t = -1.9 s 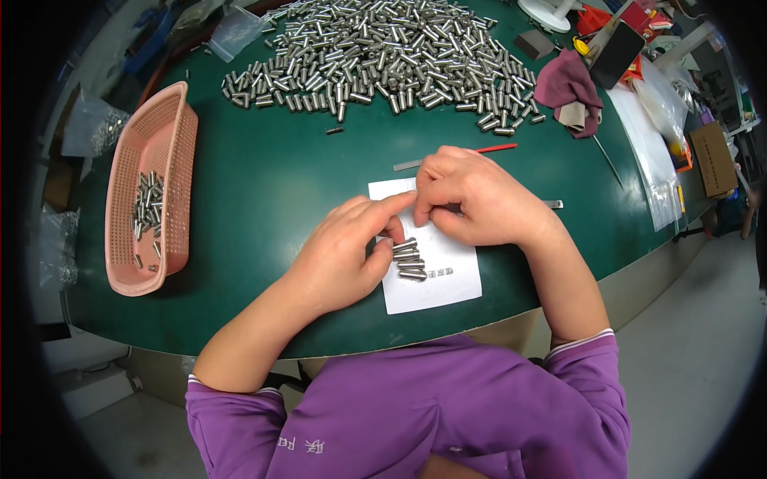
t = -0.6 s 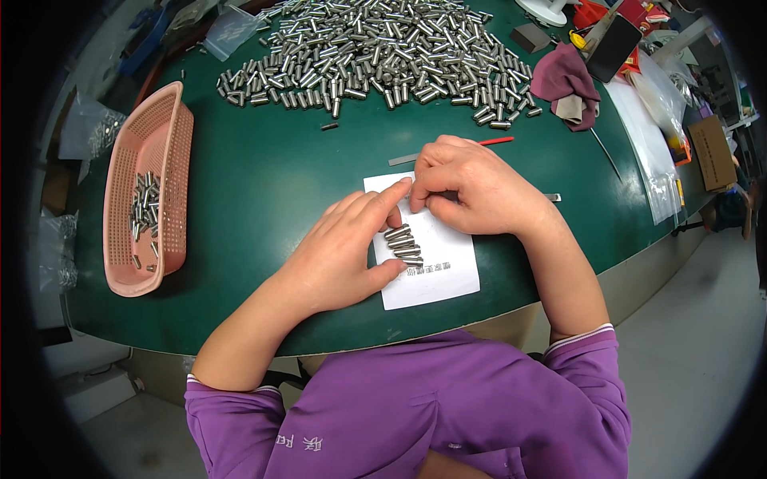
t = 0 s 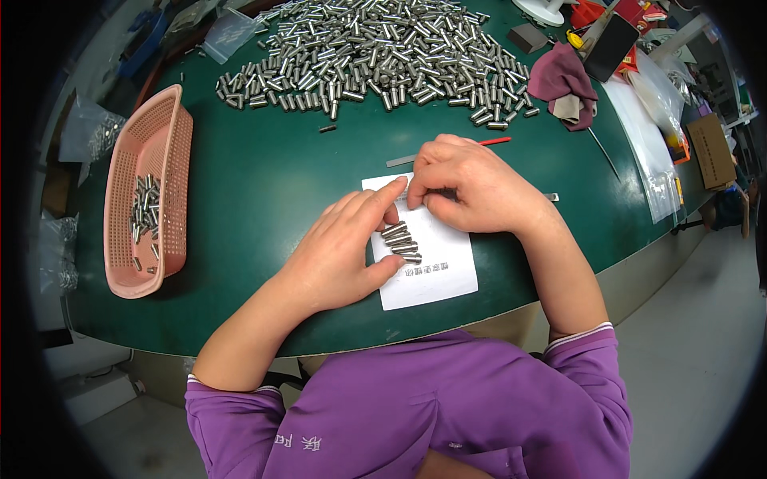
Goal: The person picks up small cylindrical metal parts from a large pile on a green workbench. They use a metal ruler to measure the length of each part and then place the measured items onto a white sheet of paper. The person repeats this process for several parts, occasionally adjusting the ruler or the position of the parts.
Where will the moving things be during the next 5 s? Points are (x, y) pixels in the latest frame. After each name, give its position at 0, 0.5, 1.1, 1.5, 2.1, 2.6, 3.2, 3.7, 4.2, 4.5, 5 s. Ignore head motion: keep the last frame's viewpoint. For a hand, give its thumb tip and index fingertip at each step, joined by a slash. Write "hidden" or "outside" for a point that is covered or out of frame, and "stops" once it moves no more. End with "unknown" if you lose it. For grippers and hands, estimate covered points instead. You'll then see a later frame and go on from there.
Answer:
small bunch of steel cylinders: (406, 253) (406, 244) (405, 242) (404, 246) (406, 259) (406, 260) (405, 273) (408, 269) (425, 265) (427, 264) (413, 269)
small bunch of steel cylinders: (397, 232) (392, 225) (393, 224) (395, 226) (400, 238) (400, 242) (425, 260) (430, 261) (444, 253) (445, 251) (433, 262)
left hand: (389, 260)/(404, 178) (388, 252)/(399, 173) (383, 248)/(395, 172) (377, 247)/(400, 174) (380, 258)/(409, 179) (390, 282)/(375, 193) (403, 288)/(393, 211) (408, 286)/(398, 211) (418, 289)/(402, 207) (404, 285)/(391, 206) (395, 287)/(384, 210)
right hand: (435, 196)/(424, 199) (438, 195)/(424, 196) (432, 240)/(436, 235) (428, 248)/(435, 243) (442, 221)/(431, 216) (431, 236)/(402, 232) (432, 274)/(426, 250) (441, 275)/(433, 245) (463, 265)/(450, 227) (464, 260)/(450, 229) (455, 273)/(438, 242)

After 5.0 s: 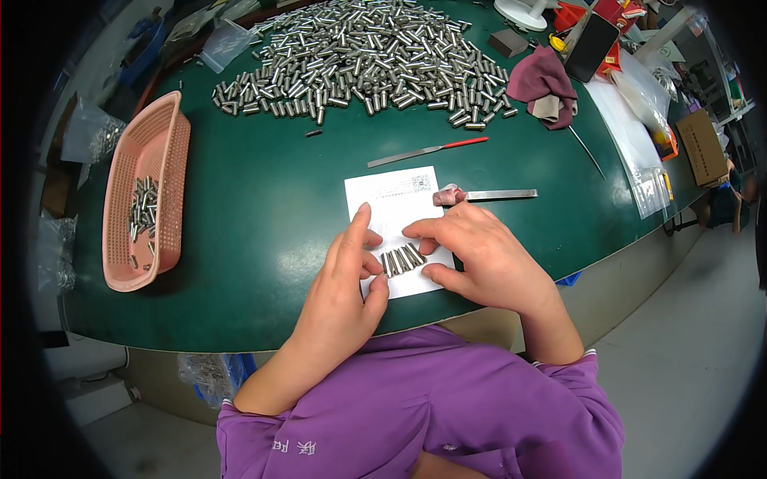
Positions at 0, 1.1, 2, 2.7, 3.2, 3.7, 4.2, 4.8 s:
small bunch of steel cylinders: (393, 263) (381, 270) (382, 268) (381, 265) (378, 258) (375, 273) (377, 274) (381, 276)
left hand: (377, 282)/(364, 206) (380, 282)/(370, 219) (382, 277)/(368, 213) (378, 273)/(383, 258) (363, 243)/(380, 245) (362, 251)/(389, 263) (366, 261)/(377, 254) (371, 264)/(383, 260)
right hand: (435, 268)/(416, 237) (408, 275)/(406, 253) (404, 273)/(398, 253) (418, 269)/(414, 256) (428, 238)/(408, 231) (430, 235)/(399, 254) (422, 240)/(397, 238) (428, 229)/(400, 241)

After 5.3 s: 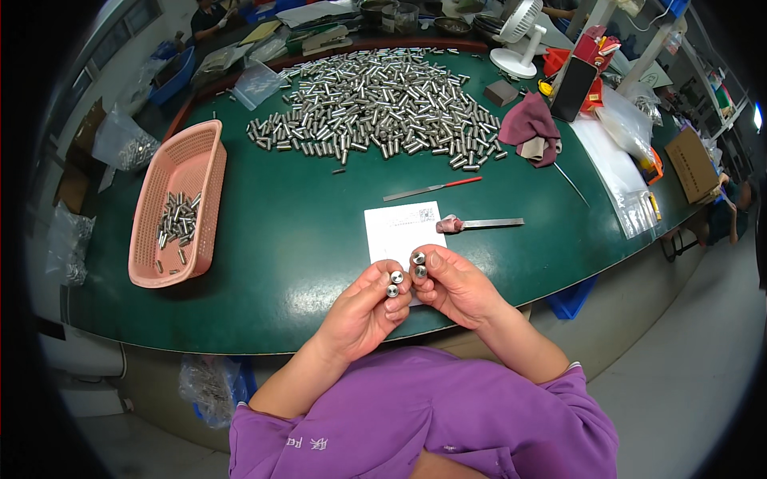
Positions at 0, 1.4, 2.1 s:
small bunch of steel cylinders: (394, 284) (384, 265) (365, 259)
small bunch of steel cylinders: (419, 265) hidden (416, 241)
left hand: (384, 272)/(396, 272) (375, 266)/(376, 255) (350, 253)/(357, 248)
right hand: (431, 252)/(410, 261) (417, 286)/(402, 263) (423, 251)/(422, 237)

